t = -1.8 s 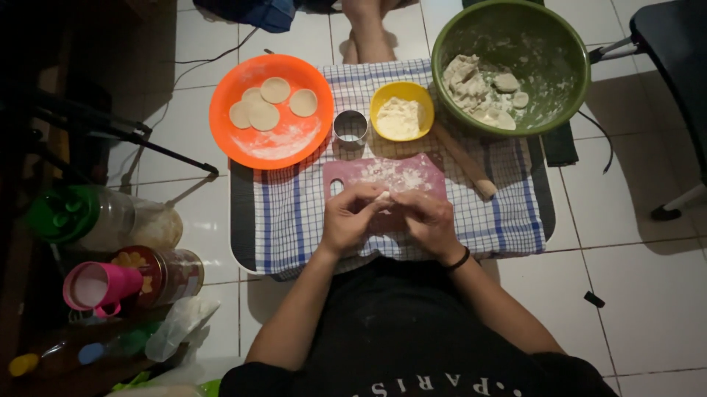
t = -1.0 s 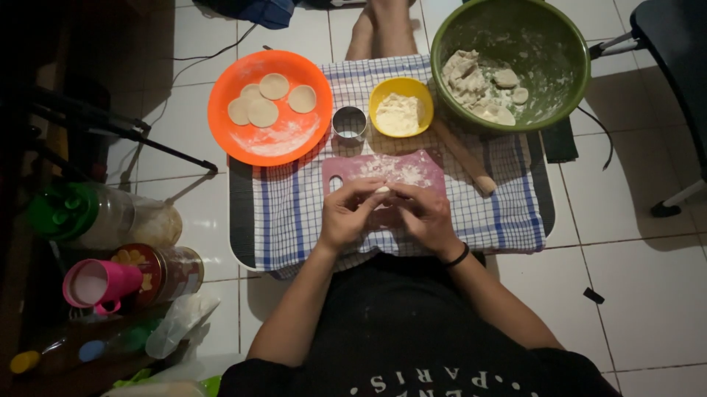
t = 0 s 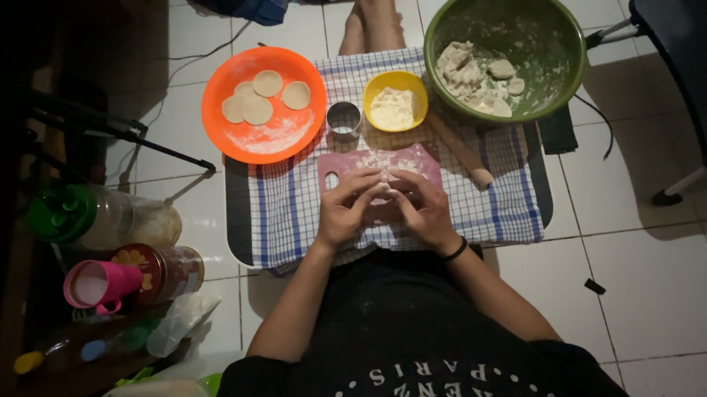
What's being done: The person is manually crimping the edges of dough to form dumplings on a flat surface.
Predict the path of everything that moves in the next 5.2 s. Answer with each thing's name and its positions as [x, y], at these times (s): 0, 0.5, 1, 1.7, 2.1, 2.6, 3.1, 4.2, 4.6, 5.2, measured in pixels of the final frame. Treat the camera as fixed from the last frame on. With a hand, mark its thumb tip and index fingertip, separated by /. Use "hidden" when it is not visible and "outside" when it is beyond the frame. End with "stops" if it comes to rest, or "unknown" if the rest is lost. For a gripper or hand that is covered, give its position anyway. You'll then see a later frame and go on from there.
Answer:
small piece of white dough: [383, 187] [383, 186] [385, 189] [384, 181] [383, 185] [382, 186] [379, 184] [380, 188] [380, 184] [400, 177]
left hand: [381, 191]/[382, 179] [378, 186]/[377, 179] [386, 192]/[385, 187] [374, 181]/[372, 167] [381, 187]/[378, 175] [383, 188]/[380, 177] [378, 186]/[370, 175] [384, 191]/[376, 178] [387, 191]/[381, 177] [376, 198]/[403, 182]
right hand: [387, 194]/[389, 172] [382, 198]/[382, 176] [387, 203]/[384, 177] [392, 189]/[393, 177] [383, 202]/[387, 176] [384, 204]/[385, 179] [385, 195]/[392, 166] [381, 201]/[387, 172] [388, 193]/[395, 171] [408, 181]/[414, 155]

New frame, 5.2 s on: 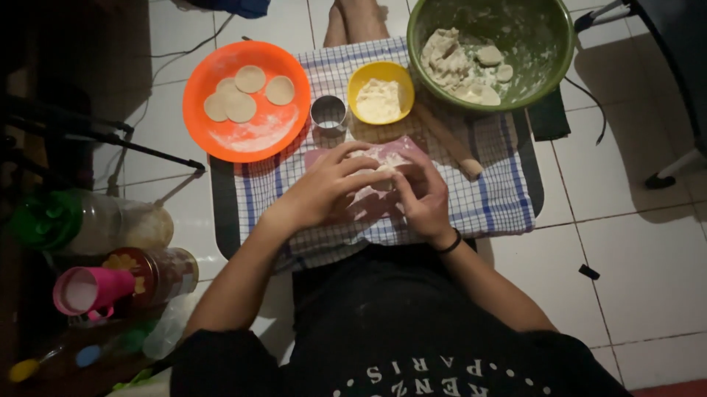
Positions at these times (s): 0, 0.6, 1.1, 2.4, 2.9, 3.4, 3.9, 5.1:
small piece of white dough: [388, 170] [364, 103] [384, 90] [391, 138] [373, 179] [367, 181] [367, 189] [373, 179]
left hand: [364, 192]/[391, 175] [359, 106]/[354, 104] [372, 98]/[372, 95] [383, 137]/[381, 123] [372, 181]/[367, 170] [360, 174]/[357, 171] [370, 195]/[368, 186] [363, 184]/[364, 178]
right hand: [397, 173]/[402, 147] [394, 175]/[395, 154] [393, 179]/[394, 156] [391, 173]/[396, 151] [376, 186]/[377, 180] [373, 190]/[375, 175] [374, 198]/[371, 174] [374, 192]/[375, 168]

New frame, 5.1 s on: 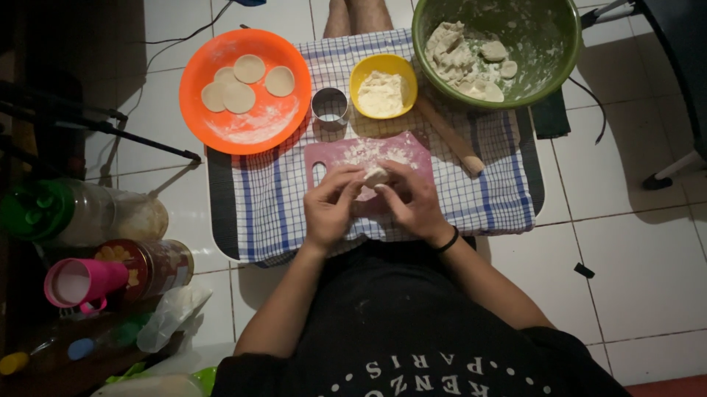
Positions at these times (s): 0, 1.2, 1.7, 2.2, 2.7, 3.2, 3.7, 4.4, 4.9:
right hand: [375, 189]/[377, 165] [369, 199]/[368, 166] stops

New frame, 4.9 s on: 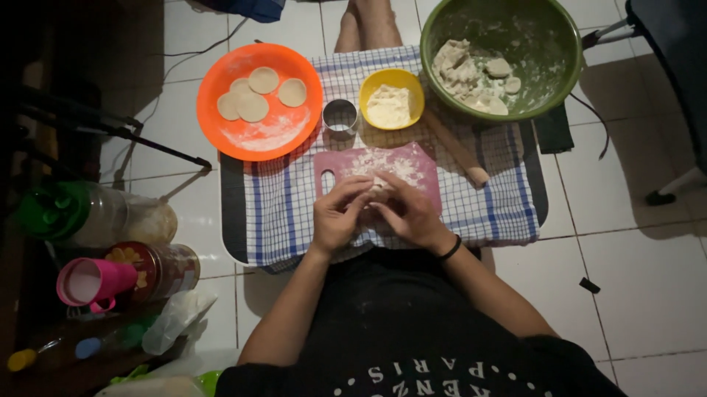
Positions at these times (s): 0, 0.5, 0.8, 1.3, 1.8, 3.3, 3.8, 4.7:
left hand: [372, 194]/[373, 184] [370, 196]/[367, 180] [371, 198]/[371, 189] [379, 202]/[377, 190] [376, 197]/[373, 188] [375, 195]/[367, 185] [371, 193]/[364, 186] [377, 198]/[358, 170]
right hand: [372, 207]/[373, 173] [372, 205]/[374, 172] [371, 208]/[372, 177] [374, 209]/[371, 179] [370, 209]/[369, 178] [378, 200]/[379, 177] [379, 200]/[375, 188] [384, 192]/[386, 187]

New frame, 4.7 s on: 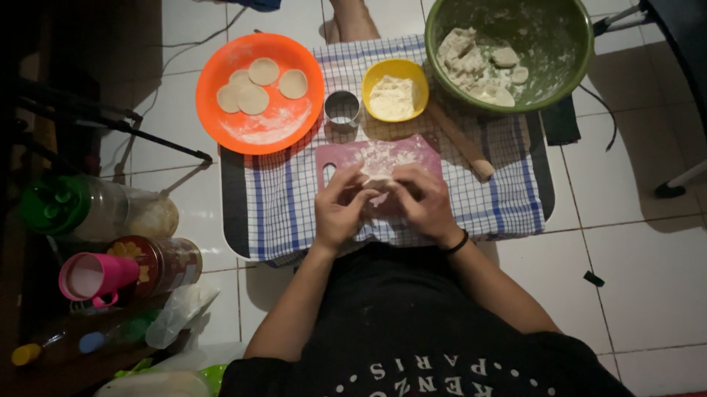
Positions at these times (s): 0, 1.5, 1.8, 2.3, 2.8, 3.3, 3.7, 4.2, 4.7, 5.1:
left hand: [381, 191]/[363, 162] [374, 184]/[370, 174] [374, 187]/[372, 183] [382, 192]/[375, 177] [380, 187]/[374, 179] [379, 184]/[377, 179] [376, 181]/[373, 174] [379, 188]/[375, 180] [372, 179]/[371, 177] [378, 185]/[372, 179]
right hand: [389, 184]/[391, 179] [380, 192]/[379, 172] [380, 197]/[377, 179] [384, 194]/[386, 167] [382, 191]/[385, 182] [386, 187]/[387, 183] [384, 187]/[384, 174] [387, 187]/[385, 179] [378, 191]/[382, 165] [382, 193]/[381, 176]

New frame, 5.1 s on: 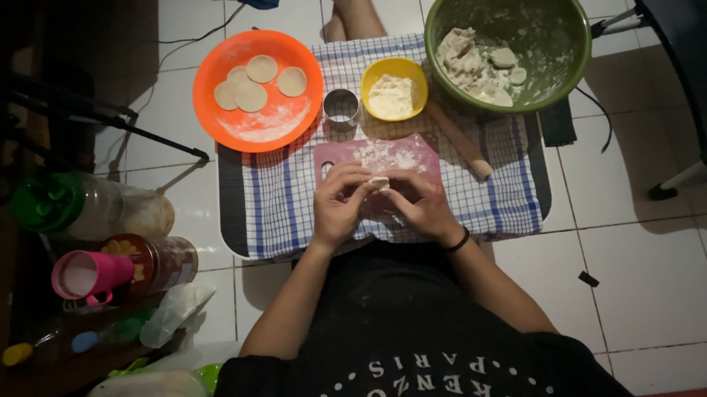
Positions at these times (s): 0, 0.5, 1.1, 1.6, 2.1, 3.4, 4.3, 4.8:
small piece of white dough: [379, 183] [378, 188] [376, 183] [378, 178] [382, 174] [386, 169] stops
left hand: [378, 185]/[372, 179] [382, 191]/[376, 182] [369, 175]/[367, 170] [369, 176]/[366, 170] [358, 170]/[356, 166] [387, 178]/[381, 168] stops
right hand: [382, 193]/[381, 176] [382, 196]/[383, 182] [375, 196]/[386, 154] [395, 180]/[392, 188] [417, 163]/[406, 176] [394, 168]/[398, 160] [392, 173]/[389, 163] [387, 180]/[394, 147]

